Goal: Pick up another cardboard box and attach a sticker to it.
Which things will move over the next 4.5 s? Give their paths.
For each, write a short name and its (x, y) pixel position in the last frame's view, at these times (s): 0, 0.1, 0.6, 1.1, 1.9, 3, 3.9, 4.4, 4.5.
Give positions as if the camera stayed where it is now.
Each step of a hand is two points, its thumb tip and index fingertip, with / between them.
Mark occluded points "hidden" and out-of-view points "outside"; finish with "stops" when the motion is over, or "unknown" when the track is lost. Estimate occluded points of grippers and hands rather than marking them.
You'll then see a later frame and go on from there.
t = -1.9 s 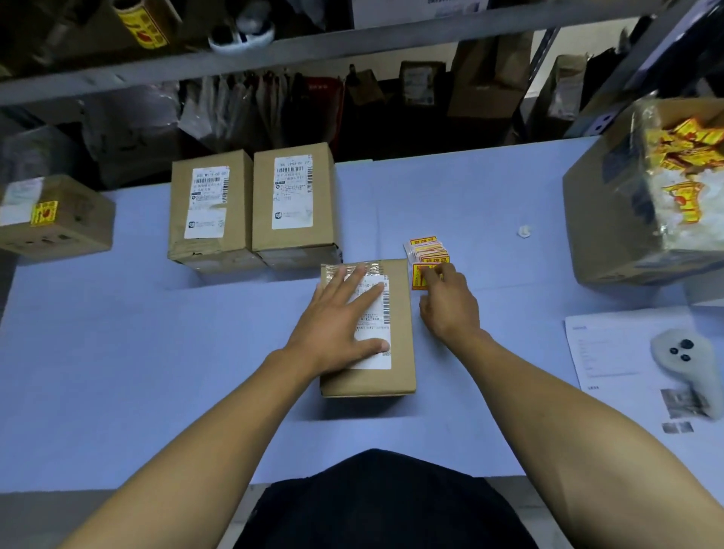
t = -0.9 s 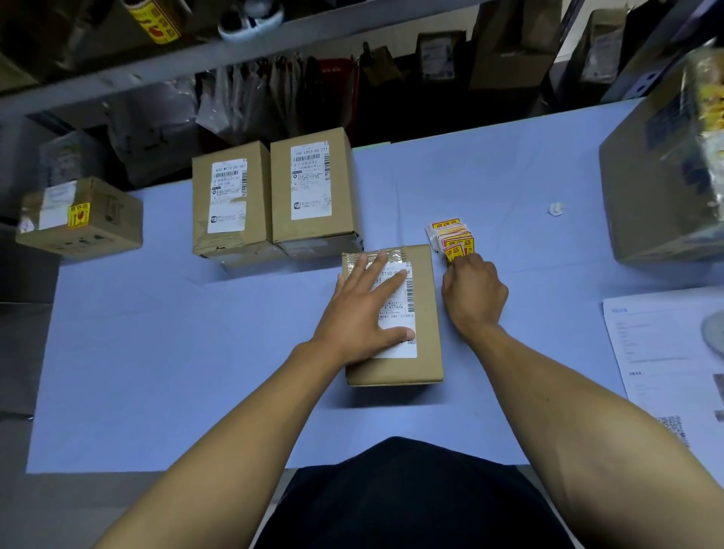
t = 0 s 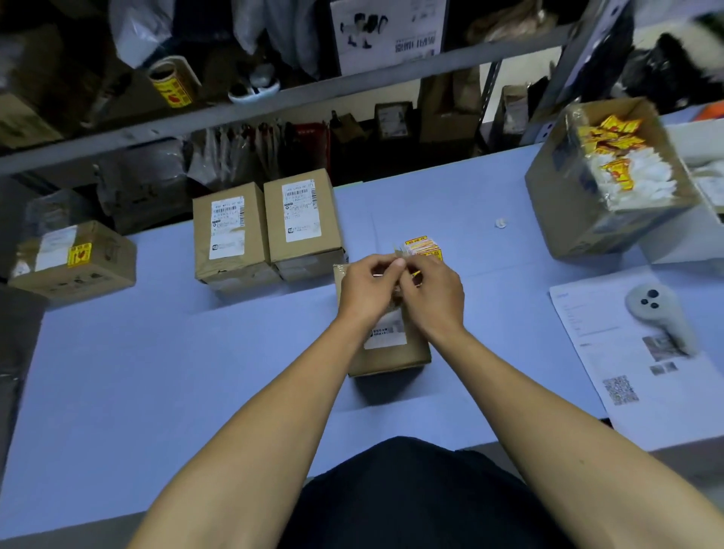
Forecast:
yellow and red fragile sticker: (405, 264) (395, 260) (370, 305) (358, 318) (362, 303) (386, 308) (400, 303) (381, 309) (381, 309)
white sticker backing paper: hidden hidden hidden hidden hidden (416, 309) (444, 324) hidden hidden
left hand: (406, 262)/(407, 265) (402, 264)/(403, 268) (360, 303)/(372, 302) (362, 306)/(364, 303) (373, 303)/(364, 299) (370, 303)/(373, 307) (387, 299)/(391, 304) (379, 298)/(383, 306) (381, 299)/(384, 304)
right hand: (404, 264)/(397, 262) (397, 271)/(390, 268) (388, 295)/(382, 298) (380, 308)/(374, 315) (380, 307)/(378, 312) (440, 310)/(433, 318) (451, 315)/(446, 317) (391, 307)/(394, 305) (393, 305)/(394, 306)

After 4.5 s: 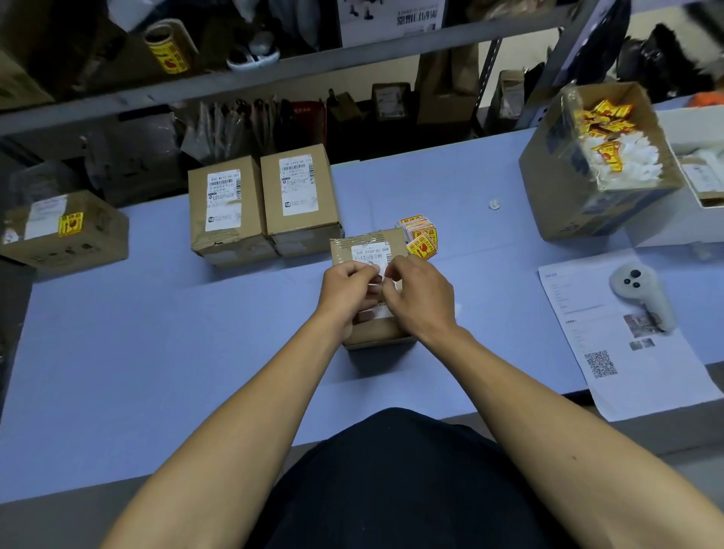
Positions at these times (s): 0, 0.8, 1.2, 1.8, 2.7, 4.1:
yellow and red fragile sticker: (377, 281) (396, 302) (408, 317) stops
left hand: (377, 270)/(380, 275) (382, 299)/(382, 304) (392, 317)/(392, 325) (390, 316)/(389, 325) (399, 325)/(397, 294) (365, 307)/(332, 276)
right hand: (389, 276)/(390, 278) (407, 302)/(410, 303) (419, 317)/(423, 319) (412, 318)/(424, 319) (408, 314)/(417, 305) (403, 296)/(417, 277)

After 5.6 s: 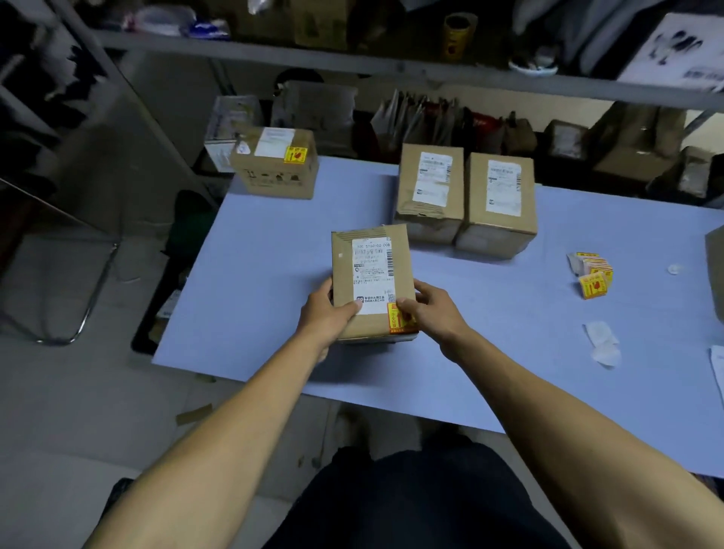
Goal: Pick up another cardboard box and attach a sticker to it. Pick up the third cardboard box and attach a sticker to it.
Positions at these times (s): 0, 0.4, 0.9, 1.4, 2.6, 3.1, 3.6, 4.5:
cardboard box with shipping label: (373, 282) (342, 253) (343, 206) (353, 180) (348, 168) stops
cardboard box with label and crumpled edge: (430, 190) (430, 190) (430, 190) (430, 190) (430, 190) (430, 190) (430, 185) (417, 218)
yellow and red fragile sticker: (403, 317) (367, 284) (361, 232) (367, 202) (364, 183) stops
left hand: (360, 302)/(349, 279) (329, 269)/(322, 249) (330, 213)/(324, 195) (340, 185)/(333, 172) (326, 171)/(318, 171) (370, 189)/(365, 172) (410, 199)/(406, 180) (405, 224)/(391, 207)
right hand: (400, 297)/(400, 280) (364, 263)/(361, 249) (363, 214)/(360, 204) (372, 180)/(370, 177) (370, 167)/(378, 164) (411, 212)/(423, 188) (451, 208)/(457, 192) (439, 239)/(441, 226)

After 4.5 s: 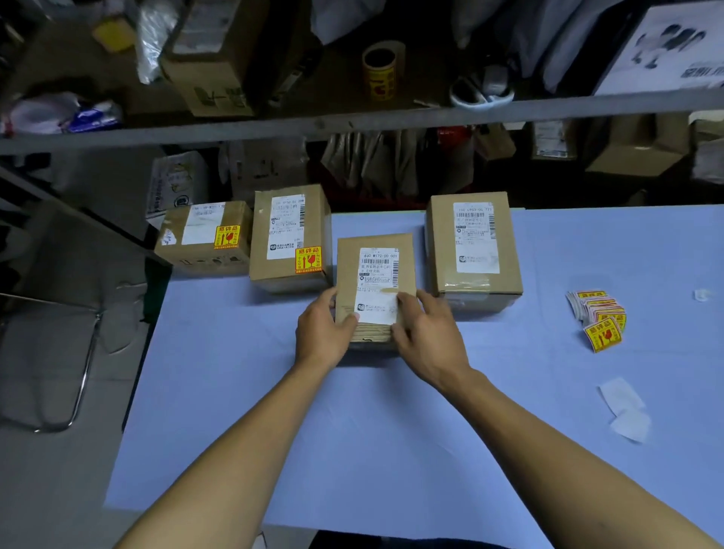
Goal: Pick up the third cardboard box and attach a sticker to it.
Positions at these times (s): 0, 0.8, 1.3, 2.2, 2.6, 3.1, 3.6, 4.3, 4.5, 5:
cardboard box with label and crumpled edge: (377, 288) (377, 303) (425, 375) (551, 387) (547, 375) stops
yellow and red fragile sticker: (603, 333) (603, 333) (603, 333) (603, 333) (603, 333) (601, 332) (595, 328) (619, 335) (612, 335) (578, 366)
left hand: (356, 313)/(339, 289) (358, 334)/(352, 308) (393, 419)/(395, 386) (554, 429)/(534, 394) (564, 416)/(524, 354) (600, 400)/(569, 336) (584, 396)/(566, 333) (596, 388)/(571, 335) (615, 356)/(587, 325) (590, 368)/(591, 365)
right hand: (400, 326)/(402, 304) (389, 338)/(396, 312) (436, 444)/(438, 414) (606, 442)/(607, 416) (618, 405)/(605, 380) (626, 354)/(622, 339) (611, 331)/(626, 326) (649, 334)/(645, 346) (644, 343)/(641, 344) (628, 378)/(630, 385)

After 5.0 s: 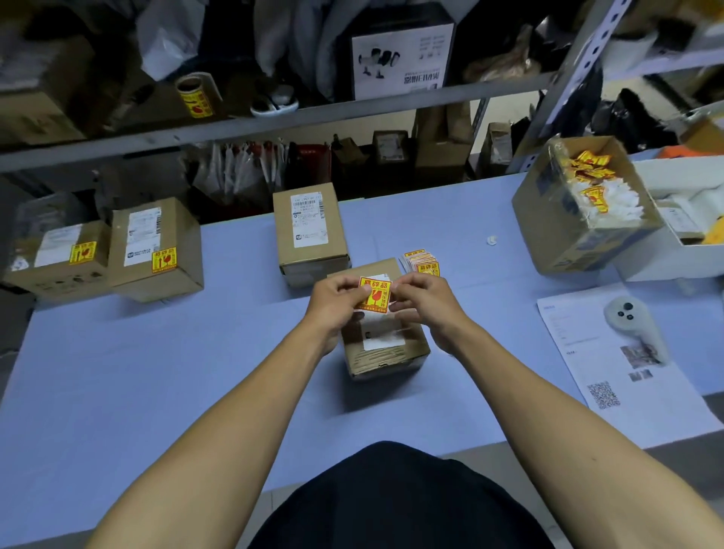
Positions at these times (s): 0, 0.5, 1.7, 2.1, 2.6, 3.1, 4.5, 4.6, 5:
yellow and red fragile sticker: (374, 294) (357, 291) (370, 304) (370, 307) (374, 306) (374, 306) (382, 312) (387, 306) (379, 302)
white sticker backing paper: hidden hidden hidden hidden hidden hidden hidden (387, 327) (443, 319)
left hand: (369, 288)/(370, 286) (351, 285)/(351, 281) (374, 311)/(378, 302) (374, 313)/(377, 304) (379, 309)/(383, 305) (378, 309)/(382, 303) (378, 303)/(383, 312) (372, 300)/(379, 310) (356, 298)/(366, 305)
right hand: (392, 288)/(391, 292) (375, 309)/(370, 311) (376, 305)/(375, 314) (378, 307)/(376, 314) (385, 304)/(381, 313) (383, 306)/(378, 313) (391, 311)/(389, 319) (404, 313)/(399, 322) (459, 325)/(451, 330)

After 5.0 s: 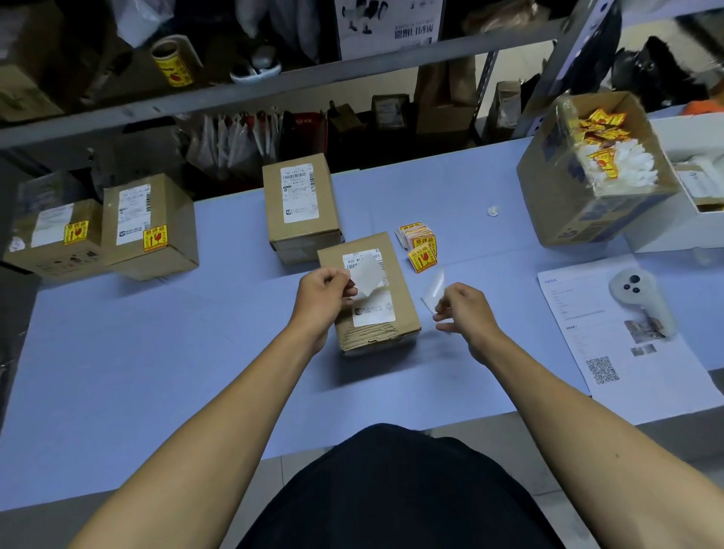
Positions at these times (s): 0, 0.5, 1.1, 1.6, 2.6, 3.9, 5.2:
yellow and red fragile sticker: (368, 278) (377, 282) (380, 277) (369, 302) (385, 294) (405, 317) (405, 316)
white sticker backing paper: (434, 294) (458, 314) hidden hidden hidden hidden hidden
left hand: (343, 274)/(352, 281) (352, 277)/(361, 282) (356, 275)/(363, 280) (363, 299)/(368, 302) (369, 293)/(372, 295) (386, 318)/(386, 327) (399, 319)/(362, 279)
right hand: (451, 300)/(442, 306) (466, 322)/(455, 328) (421, 292)/(415, 295) (368, 288)/(363, 284) (397, 293)/(397, 292) (413, 315)/(422, 311) (405, 324)/(413, 306)

